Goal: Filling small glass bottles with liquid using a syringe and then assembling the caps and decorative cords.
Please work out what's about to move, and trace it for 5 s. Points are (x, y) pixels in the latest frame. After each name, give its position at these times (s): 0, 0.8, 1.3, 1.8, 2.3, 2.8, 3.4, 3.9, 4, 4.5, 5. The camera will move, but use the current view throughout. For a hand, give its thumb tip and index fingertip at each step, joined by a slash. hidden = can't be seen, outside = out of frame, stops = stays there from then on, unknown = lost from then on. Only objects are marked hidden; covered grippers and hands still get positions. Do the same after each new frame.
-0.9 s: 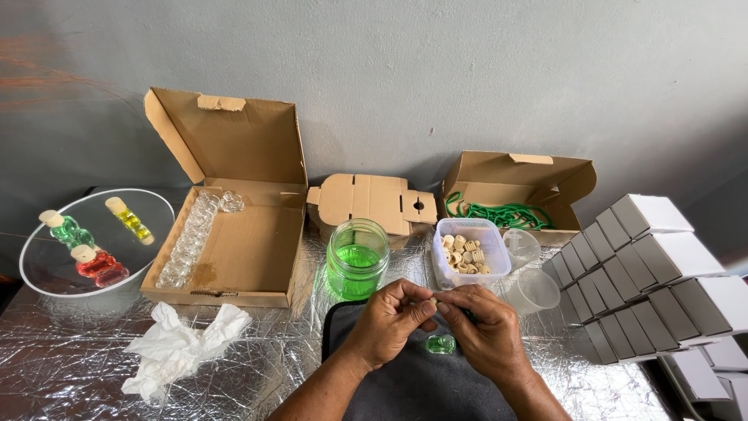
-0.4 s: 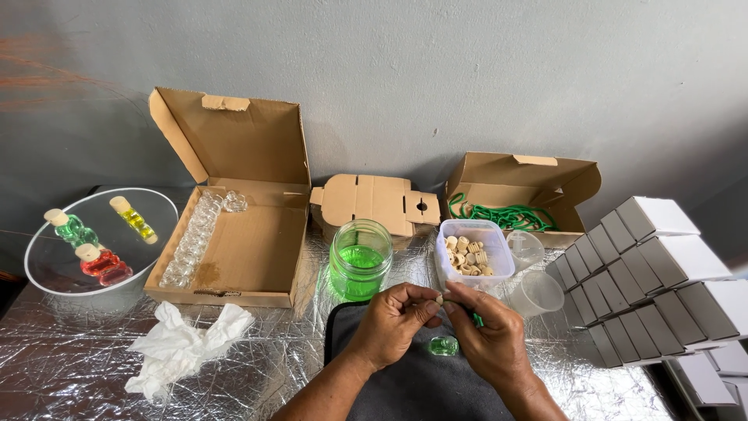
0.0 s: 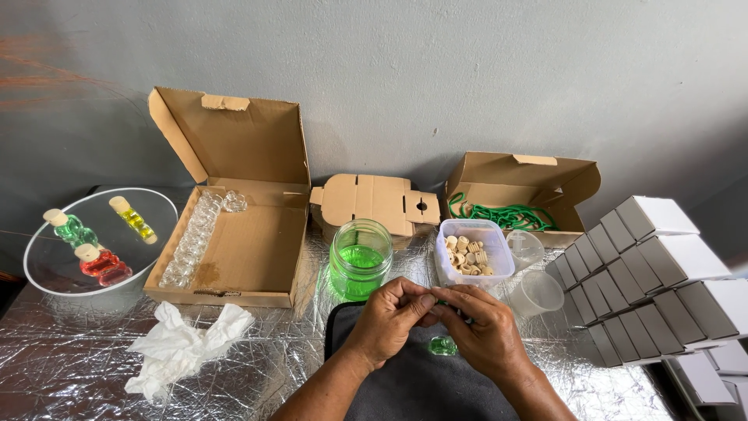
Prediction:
small glass bottle of green liquid: (443, 346) (443, 346) (443, 346) (443, 346) (443, 346) (443, 346) (443, 346) (443, 346) (443, 346) (435, 326) (426, 304)
green cord with wooden cap: (458, 311) (466, 310) (469, 308) (461, 278) (443, 279) (434, 303) (449, 306) (447, 319) (450, 319) (483, 323) (510, 351)
left hand: (432, 299)/(433, 298) (433, 289)/(429, 306) (419, 255)/(423, 270) (378, 246)/(378, 261) (341, 251)/(341, 263) (359, 283)/(343, 254) (444, 315)/(439, 326) (448, 319)/(440, 320) (448, 320)/(440, 325) (461, 336)/(456, 334) (434, 305)/(443, 292)
right hand: (436, 309)/(433, 290) (442, 299)/(437, 282) (463, 280)/(453, 273) (477, 283)/(469, 287) (479, 286)/(470, 290) (457, 304)/(442, 295) (450, 319)/(443, 291) (456, 327)/(436, 302) (455, 331)/(441, 303) (501, 321)/(488, 294) (516, 325)/(502, 308)

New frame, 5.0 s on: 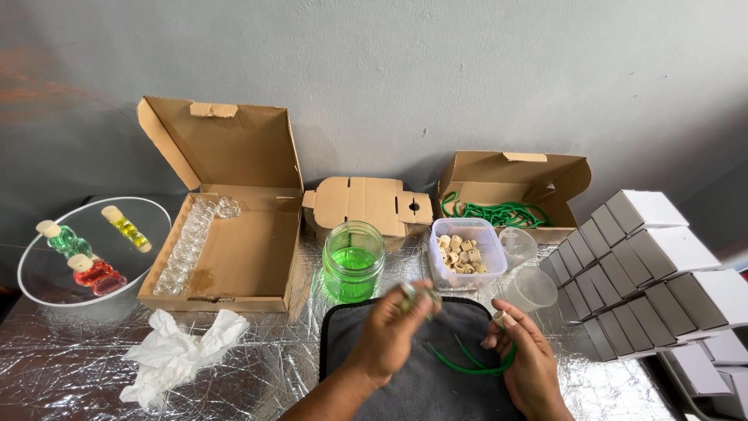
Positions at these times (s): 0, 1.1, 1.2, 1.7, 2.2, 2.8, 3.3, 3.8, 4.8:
small glass bottle of green liquid: (417, 301) (383, 276) (429, 331) (438, 350) (438, 329) (458, 352) (464, 337) (462, 333) (455, 361)
green cord with wooden cap: (503, 345) (473, 348) (472, 348) (473, 346) (471, 346) (466, 358) (461, 369) (460, 369) (483, 338)
left hand: (424, 301)/(434, 288) (363, 255)/(395, 262) (442, 308)/(447, 333) (476, 334)/(454, 360) (465, 307)/(458, 336) (487, 327)/(484, 360) (486, 316)/(488, 342) (481, 313)/(474, 340) (485, 345)/(465, 371)
right hand: (508, 319)/(494, 303) (477, 328)/(469, 317) (476, 329)/(469, 316) (477, 329)/(467, 317) (472, 329)/(462, 319) (471, 337)/(461, 337) (476, 336)/(462, 332) (471, 335)/(460, 333) (464, 340)/(462, 320)

